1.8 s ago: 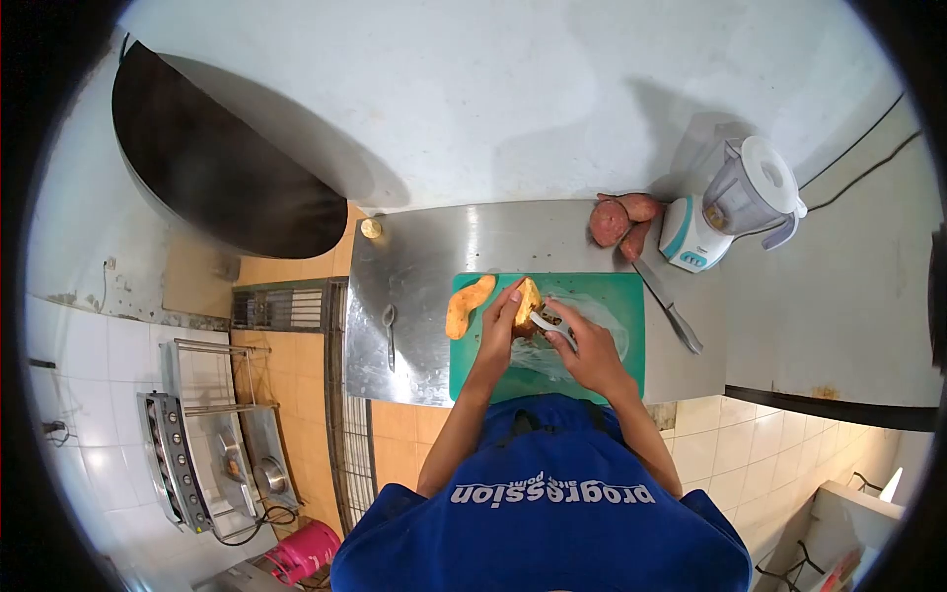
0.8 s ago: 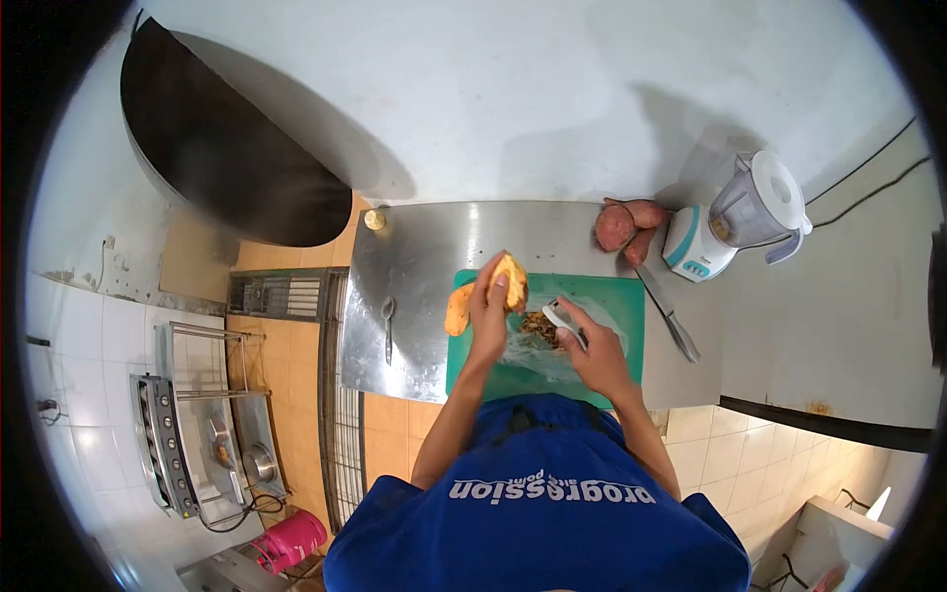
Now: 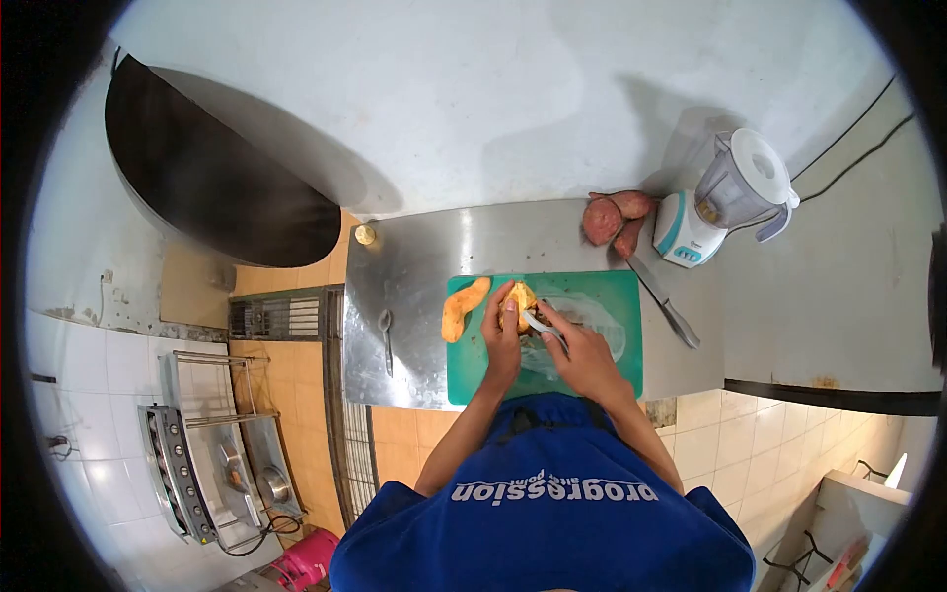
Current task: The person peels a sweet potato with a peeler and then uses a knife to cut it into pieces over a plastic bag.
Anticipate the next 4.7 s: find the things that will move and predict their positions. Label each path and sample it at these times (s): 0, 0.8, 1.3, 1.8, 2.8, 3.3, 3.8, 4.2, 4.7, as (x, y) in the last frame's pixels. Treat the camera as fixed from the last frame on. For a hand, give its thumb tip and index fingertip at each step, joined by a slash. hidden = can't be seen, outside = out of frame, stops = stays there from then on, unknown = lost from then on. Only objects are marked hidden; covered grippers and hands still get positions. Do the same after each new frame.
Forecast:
left hand: (510, 298)/(514, 282) (505, 292)/(507, 274) (518, 298)/(520, 283) (492, 281)/(497, 275) (504, 291)/(510, 281) (481, 284)/(499, 270) (502, 292)/(515, 283) (499, 293)/(513, 286) (482, 286)/(502, 281)

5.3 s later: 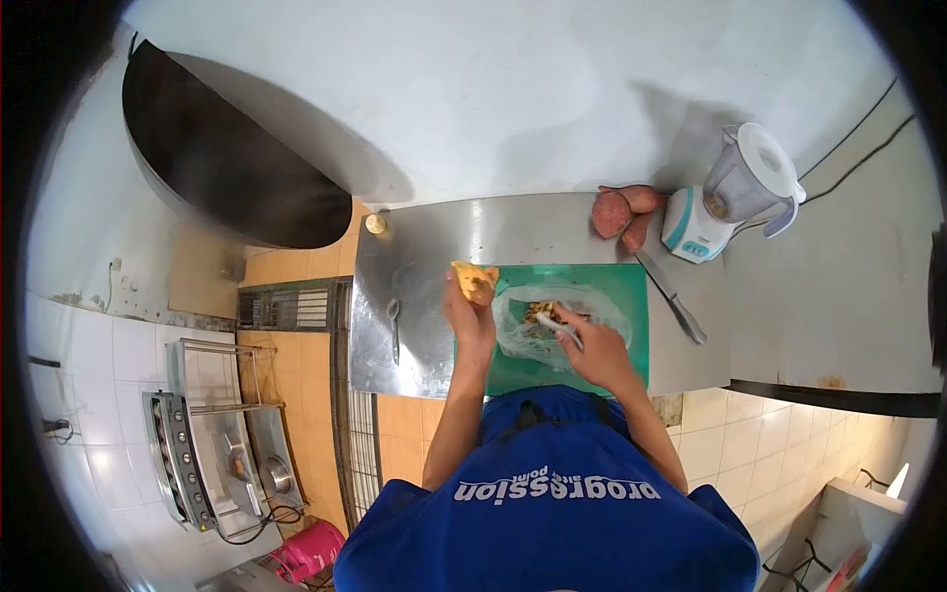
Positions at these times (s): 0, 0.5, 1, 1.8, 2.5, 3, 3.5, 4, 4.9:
partly peeled sweet potato: (475, 283) (493, 284) (509, 290) (506, 295) (521, 300) (515, 290) (491, 289) stops
white vegetable peeler: (555, 326) (565, 333) (567, 331) (593, 333) stops
large kitchen knife: (669, 295) (669, 295) (669, 295) (669, 295) (660, 294) (643, 301) (554, 323) (554, 331) (560, 332)
left hand: (448, 272)/(467, 263) (462, 271)/(487, 262) (494, 288)/(506, 268) (499, 288)/(509, 264) (512, 292)/(519, 276) (521, 289)/(519, 266) (504, 291)/(483, 266) (507, 294)/(475, 266) (514, 288)/(478, 259)
right hand: (562, 334)/(559, 304) (570, 340)/(569, 316) (574, 337)/(573, 318) (603, 319)/(608, 294) (667, 315)/(678, 306) (657, 331)/(664, 348) (580, 344)/(600, 361) (579, 353)/(599, 368) (581, 354)/(593, 370)

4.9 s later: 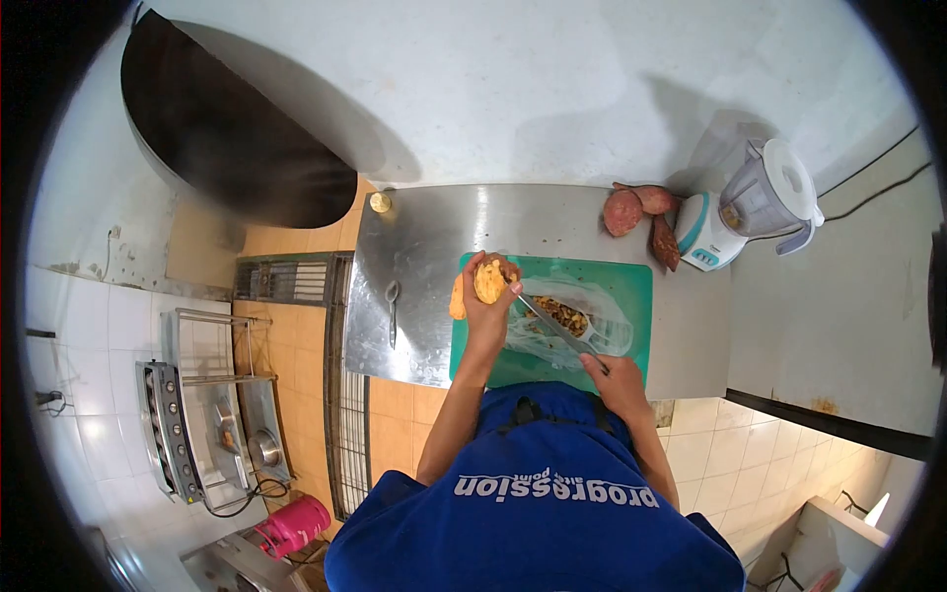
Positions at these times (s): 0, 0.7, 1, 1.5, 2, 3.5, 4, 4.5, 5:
partly peeled sweet potato: (491, 280) (483, 272) (488, 277) (476, 275) (497, 283) (491, 282) (494, 283) (499, 288) (516, 310)
large kitchen knife: (565, 334) (561, 329) (574, 324) (565, 326) (570, 332) (572, 330) (579, 329) (572, 337) (580, 355)
left hand: (520, 282)/(485, 249) (510, 269)/(475, 242) (510, 275)/(490, 252) (483, 260)/(466, 250) (504, 276)/(496, 261) (507, 284)/(491, 259) (514, 288)/(491, 260) (524, 287)/(495, 262) (539, 310)/(508, 288)
right hand: (582, 355)/(593, 371) (577, 350)/(592, 363) (588, 342)/(610, 357) (575, 335)/(575, 355) (586, 351)/(601, 367) (590, 349)/(608, 368) (601, 348)/(616, 362) (593, 360)/(606, 381) (602, 378)/(612, 395)

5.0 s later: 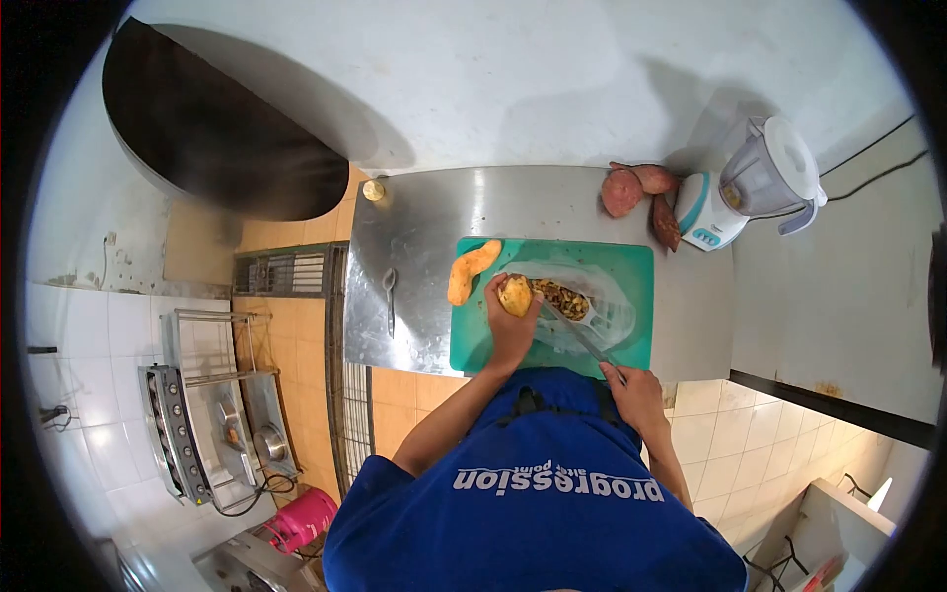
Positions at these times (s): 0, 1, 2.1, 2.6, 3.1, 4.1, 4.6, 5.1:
partly peeled sweet potato: (515, 295) (523, 293) (549, 302) (533, 302) (538, 304) (491, 283) (482, 278) (476, 264)
large kitchen knife: (582, 339) (575, 320) (537, 310) (524, 305) (545, 272) (560, 309) (565, 313) (553, 317)
left hand: (538, 293)/(506, 272) (533, 287)/(528, 272) (569, 334)/(551, 275) (557, 322)/(527, 269) (557, 314)/(538, 273) (522, 298)/(494, 252) (511, 286)/(473, 247) (509, 268)/(468, 232)
right hand: (605, 362)/(615, 379) (591, 343)/(611, 350) (562, 327)/(577, 286) (549, 325)/(555, 278) (561, 302)/(564, 266) (584, 332)/(586, 289) (589, 335)/(592, 297) (571, 341)/(570, 309)

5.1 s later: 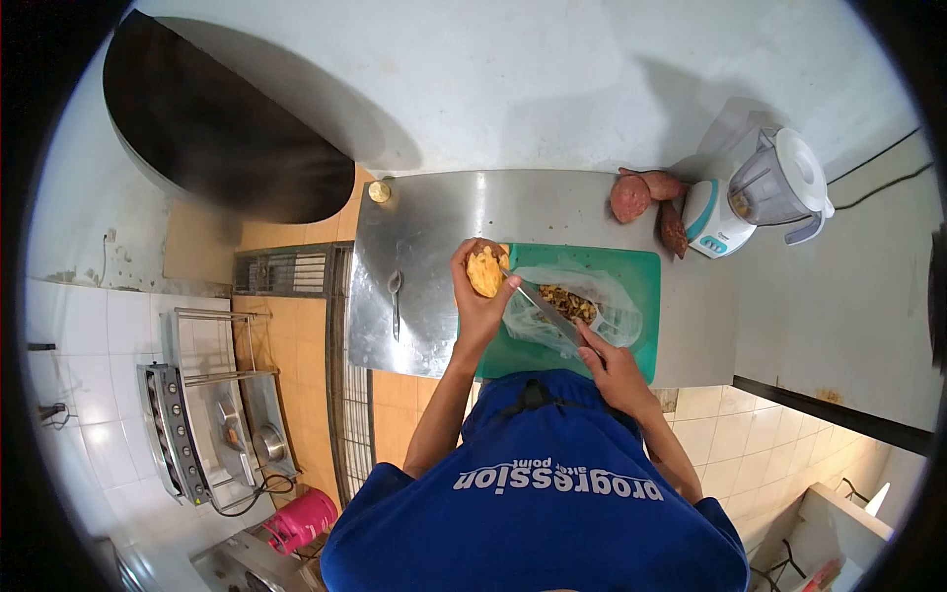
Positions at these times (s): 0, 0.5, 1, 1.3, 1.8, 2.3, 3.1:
left hand: (521, 275)/(479, 237) (522, 265)/(469, 239) (527, 284)/(496, 238) (525, 285)/(497, 240) (523, 282)/(497, 242) (515, 269)/(484, 239) (515, 270)/(482, 238)

